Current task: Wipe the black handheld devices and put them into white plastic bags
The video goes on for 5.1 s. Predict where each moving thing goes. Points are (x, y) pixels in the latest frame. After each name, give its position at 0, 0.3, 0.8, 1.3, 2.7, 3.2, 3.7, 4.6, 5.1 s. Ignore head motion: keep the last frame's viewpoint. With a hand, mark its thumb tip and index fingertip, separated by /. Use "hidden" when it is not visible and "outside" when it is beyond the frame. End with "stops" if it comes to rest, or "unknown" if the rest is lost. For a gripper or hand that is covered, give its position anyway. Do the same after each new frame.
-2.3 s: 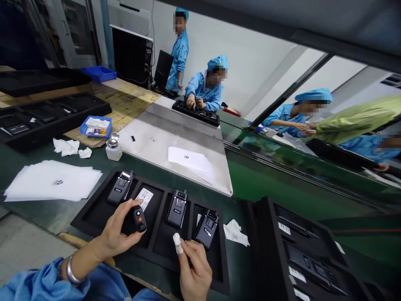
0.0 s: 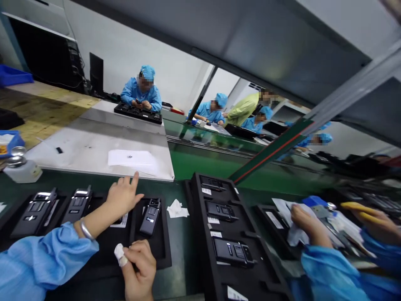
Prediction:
black handheld device: (150, 216) (150, 219) (152, 213) (154, 206) (148, 205) (145, 209) stops
small white wiping cloth: (120, 253) (125, 260) (125, 261) (124, 264) hidden hidden (102, 243) (43, 205) (31, 201)
left hand: (143, 192)/(138, 172) (158, 209)/(156, 185) (152, 218)/(159, 190) (152, 212)/(148, 186) (148, 198)/(141, 182) unknown
right hand: (126, 257)/(123, 252) (129, 263)/(127, 261) stops

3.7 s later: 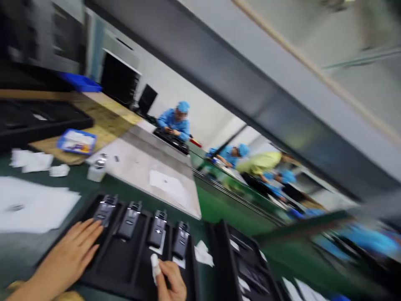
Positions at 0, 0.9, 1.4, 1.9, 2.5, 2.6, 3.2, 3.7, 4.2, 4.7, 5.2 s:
small white wiping cloth: (155, 264) (107, 205) (100, 199) (116, 209) (102, 229) (120, 220) (132, 207) (125, 219) (165, 214) (163, 217) (156, 231)
left hand: (91, 249)/(101, 232) (87, 255)/(104, 231) (90, 253)/(104, 231) (90, 253)/(103, 232) (85, 255)/(98, 239) (87, 256)/(101, 241) (118, 261)/(133, 239) (120, 263)/(130, 245) (142, 270)/(155, 254) (147, 264)/(166, 247) (151, 264)/(160, 253)
right hand: (158, 267)/(156, 261) (113, 204)/(106, 203) (108, 197)/(102, 199) (120, 205)/(113, 210) (114, 224)/(105, 226) (129, 218)/(122, 219) (138, 204)/(131, 207) (134, 222)/(126, 222) (170, 216)/(163, 214) (170, 216)/(163, 217) (162, 233)/(155, 231)

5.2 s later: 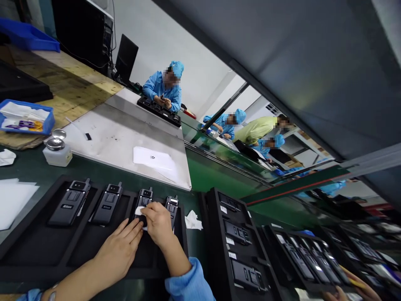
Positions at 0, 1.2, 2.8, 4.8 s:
black handheld device: (70, 203) (70, 203) (70, 203) (66, 219)
small white wiping cloth: (139, 211) (182, 204) (198, 231) (195, 236)
left hand: (135, 243)/(145, 231) (159, 247)/(175, 231) (164, 249)/(167, 242) (58, 216)/(78, 202)
right hand: (146, 212)/(137, 211) (190, 205)/(181, 203) (200, 236)/(195, 230) (148, 253)/(152, 238)

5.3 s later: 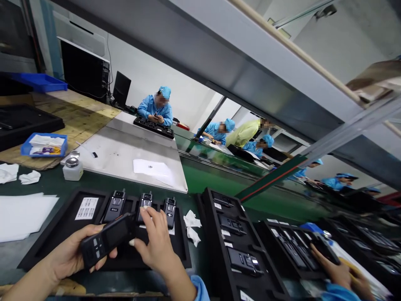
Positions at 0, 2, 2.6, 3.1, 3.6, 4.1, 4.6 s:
black handheld device: (108, 239) hidden hidden (75, 219) stops
black handheld device: (115, 207) hidden hidden (111, 207) (91, 229) (60, 272) (69, 265)

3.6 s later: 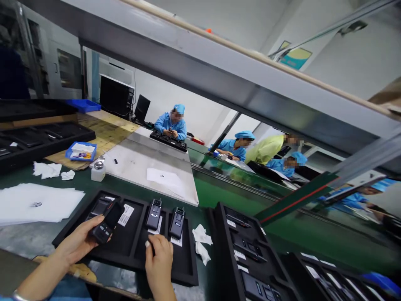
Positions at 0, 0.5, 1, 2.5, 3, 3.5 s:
black handheld device: (108, 222) (80, 251) (87, 246) hidden hidden (123, 223)
black handheld device: (154, 215) (154, 215) (154, 215) hidden hidden (156, 232)
left hand: (105, 219)/(108, 217) (74, 241)/(87, 231) (83, 237)/(96, 231) unknown
right hand: (152, 245)/(147, 237) (130, 216)/(131, 209) (140, 209)/(137, 210) unknown

